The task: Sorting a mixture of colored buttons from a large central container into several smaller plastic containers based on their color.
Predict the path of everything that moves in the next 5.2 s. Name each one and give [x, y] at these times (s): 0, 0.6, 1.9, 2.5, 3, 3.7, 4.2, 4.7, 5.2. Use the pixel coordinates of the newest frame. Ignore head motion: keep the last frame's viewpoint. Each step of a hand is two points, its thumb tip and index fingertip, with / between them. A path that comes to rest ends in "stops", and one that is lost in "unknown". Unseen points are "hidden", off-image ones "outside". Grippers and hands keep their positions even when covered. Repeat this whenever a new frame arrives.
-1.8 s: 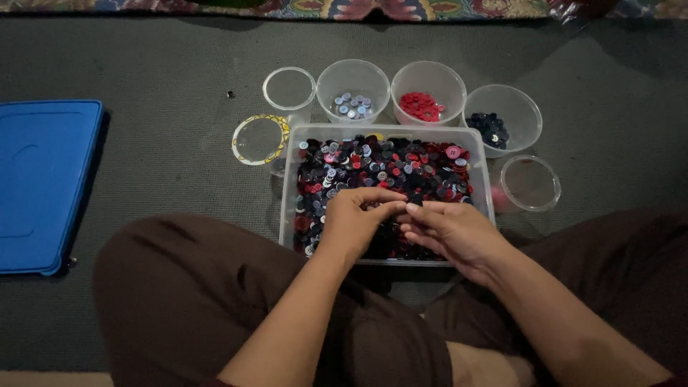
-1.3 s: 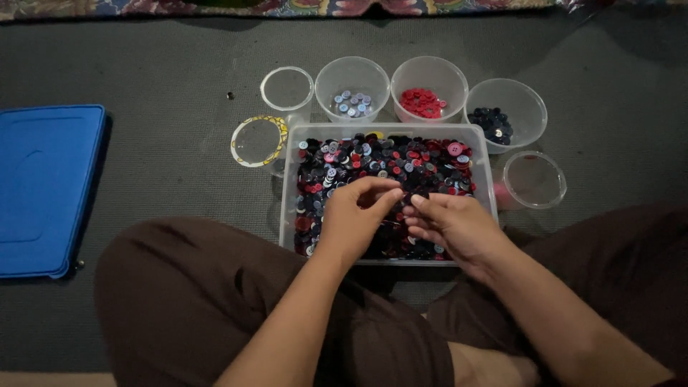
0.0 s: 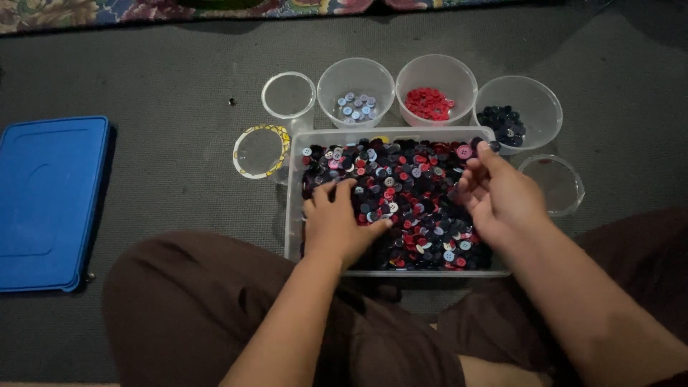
black button: [476, 143] [508, 105] hidden hidden hidden hidden hidden hidden hidden
handful of mixed buttons: hidden hidden [413, 216] [453, 207] [451, 205] [445, 210] hidden hidden hidden
handful of mixed buttons: hidden hidden [367, 212] [359, 201] [375, 197] hidden hidden hidden hidden
left hand: [389, 224]/[353, 184] [374, 222]/[353, 186] [376, 228]/[367, 202] [363, 183]/[364, 180] [362, 164]/[384, 174] [379, 197]/[386, 191] [369, 210]/[374, 193] [373, 214]/[377, 198] [373, 209]/[371, 195]
right hand: [487, 144]/[479, 158] [520, 108]/[504, 116] [398, 245]/[403, 201] [455, 179]/[448, 175] [472, 175]/[442, 169] [452, 185]/[438, 183] [412, 210]/[413, 192] [415, 182]/[413, 168] [421, 193]/[419, 182]

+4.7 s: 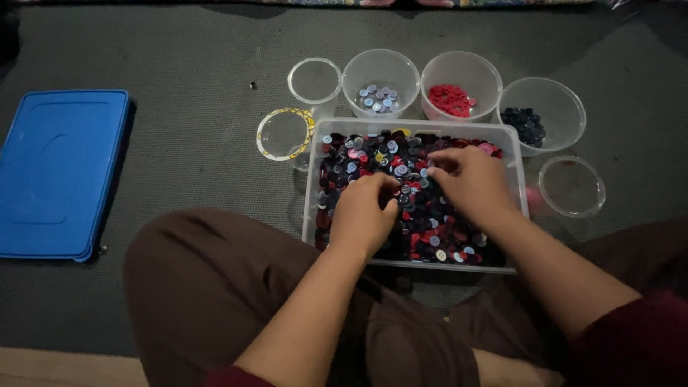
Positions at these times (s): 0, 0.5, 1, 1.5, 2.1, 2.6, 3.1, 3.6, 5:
dark red button: hidden hidden hidden hidden hidden [434, 184] [422, 180] [420, 173] hidden
left hand: [393, 203]/[398, 188] [394, 197]/[393, 184] [415, 218]/[405, 195] [373, 216]/[373, 198] [420, 206]/[414, 179] [427, 202]/[421, 187] [420, 188]/[417, 176] [419, 184]/[416, 177] [429, 209]/[422, 195]
right hand: [435, 175]/[434, 161] [441, 187]/[439, 175] [406, 180]/[414, 157] [416, 214]/[412, 192] [430, 199]/[428, 177] [433, 194]/[429, 175] [447, 178]/[438, 160] [450, 181]/[440, 163] [504, 167]/[487, 168]

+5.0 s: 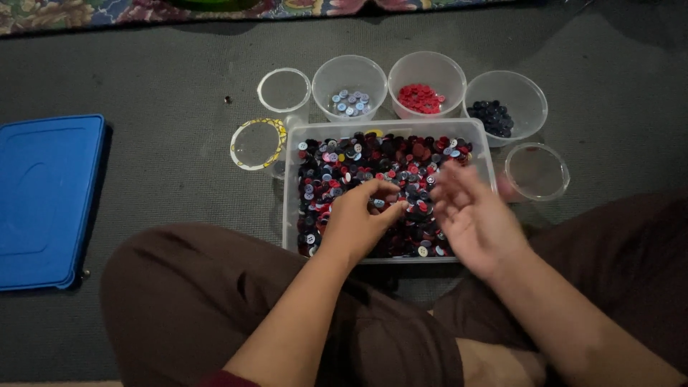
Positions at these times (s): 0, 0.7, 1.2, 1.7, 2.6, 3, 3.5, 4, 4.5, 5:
bright red button: hidden hidden [422, 171] [395, 177] [423, 171] [550, 152] hidden hidden hidden hidden
small dark button: hidden hidden hidden hidden hidden hidden hidden [392, 198] [381, 172] [255, 153]
left hand: [402, 209]/[396, 196] [379, 216]/[370, 199] [393, 195]/[389, 184] [392, 183]/[391, 175] [397, 190]/[392, 179] [380, 207]/[371, 191] [380, 209]/[374, 201] [388, 204]/[389, 200] [379, 180]/[377, 174] [261, 156]/[254, 155]
right hand: [469, 163]/[453, 165] [414, 223]/[418, 199] [430, 176]/[427, 173] [416, 185]/[405, 190] [432, 182]/[435, 172] [562, 157]/[546, 148] [422, 187]/[430, 174] [415, 210]/[413, 201] [429, 185]/[416, 178] [405, 220]/[399, 193]

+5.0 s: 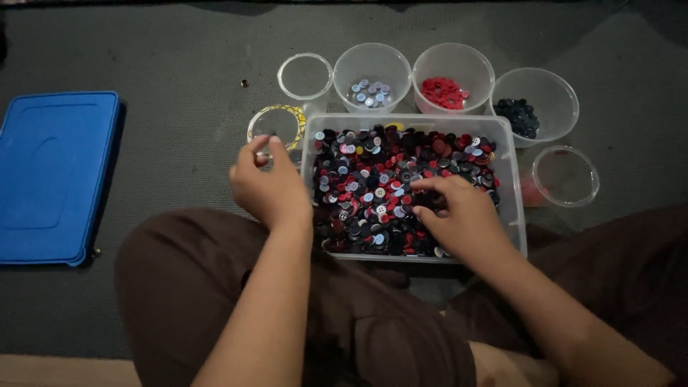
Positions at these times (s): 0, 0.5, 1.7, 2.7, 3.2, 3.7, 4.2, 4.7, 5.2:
dark navy button: hidden hidden hidden [434, 193] [435, 192] [424, 183] [423, 187] [419, 186] [476, 129]
left hand: [275, 142]/[268, 141] [397, 212]/[383, 187] [397, 197]/[400, 189] [416, 205]/[413, 190] [411, 200]/[411, 187] [415, 195]/[411, 187] [416, 196]/[414, 187] [411, 193]/[414, 183] [398, 193]/[400, 181]
right hand: [418, 215]/[414, 187] [421, 214]/[420, 194] [413, 201]/[414, 188] [423, 207]/[420, 193] [434, 200]/[421, 192] [437, 190]/[419, 183] [426, 199]/[411, 187] [425, 196]/[423, 183] [484, 129]/[473, 145]

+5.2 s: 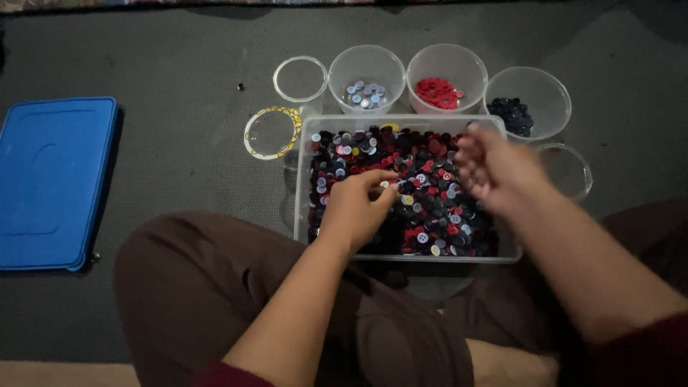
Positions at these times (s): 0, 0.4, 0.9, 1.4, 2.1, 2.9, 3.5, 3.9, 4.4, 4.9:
small black button: hidden hidden hidden hidden hidden hidden [391, 175] [405, 182] [519, 97] hidden
left hand: [395, 190]/[397, 179] [393, 205]/[391, 187] [397, 198]/[398, 188] [385, 174]/[386, 164] [401, 182]/[386, 168] [396, 171]/[388, 173] [386, 175]/[382, 173] [399, 188]/[405, 180] [383, 199]/[382, 188] [396, 168]/[393, 165]
right hand: [481, 126]/[469, 142] [486, 131]/[472, 139] [417, 207]/[416, 198] [431, 187]/[436, 171] [405, 186]/[410, 171] [428, 174]/[427, 168] [391, 191]/[389, 174] [411, 190]/[413, 178] [525, 99]/[526, 94] [403, 186]/[407, 176]

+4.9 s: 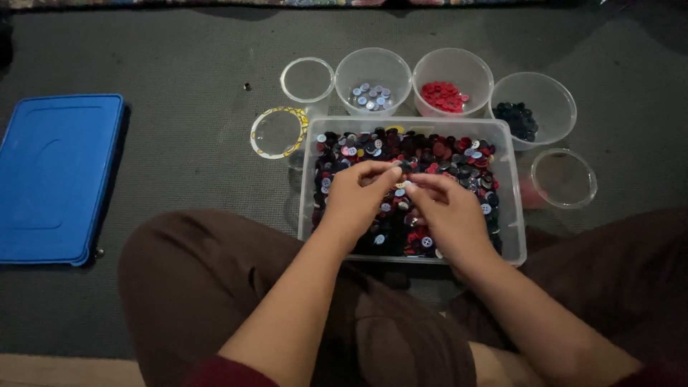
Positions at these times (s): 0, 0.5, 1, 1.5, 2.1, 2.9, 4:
left hand: [398, 173]/[395, 170] [401, 187]/[410, 175] [402, 182]/[402, 175] [391, 180]/[390, 175] [404, 188]/[403, 181] [392, 201]/[390, 197] [393, 188]/[391, 184]
right hand: [405, 191]/[408, 182] [410, 181]/[416, 176] [414, 180]/[417, 174] [411, 204]/[411, 193] [416, 190]/[419, 181] [414, 194]/[410, 173] [425, 187]/[421, 178]

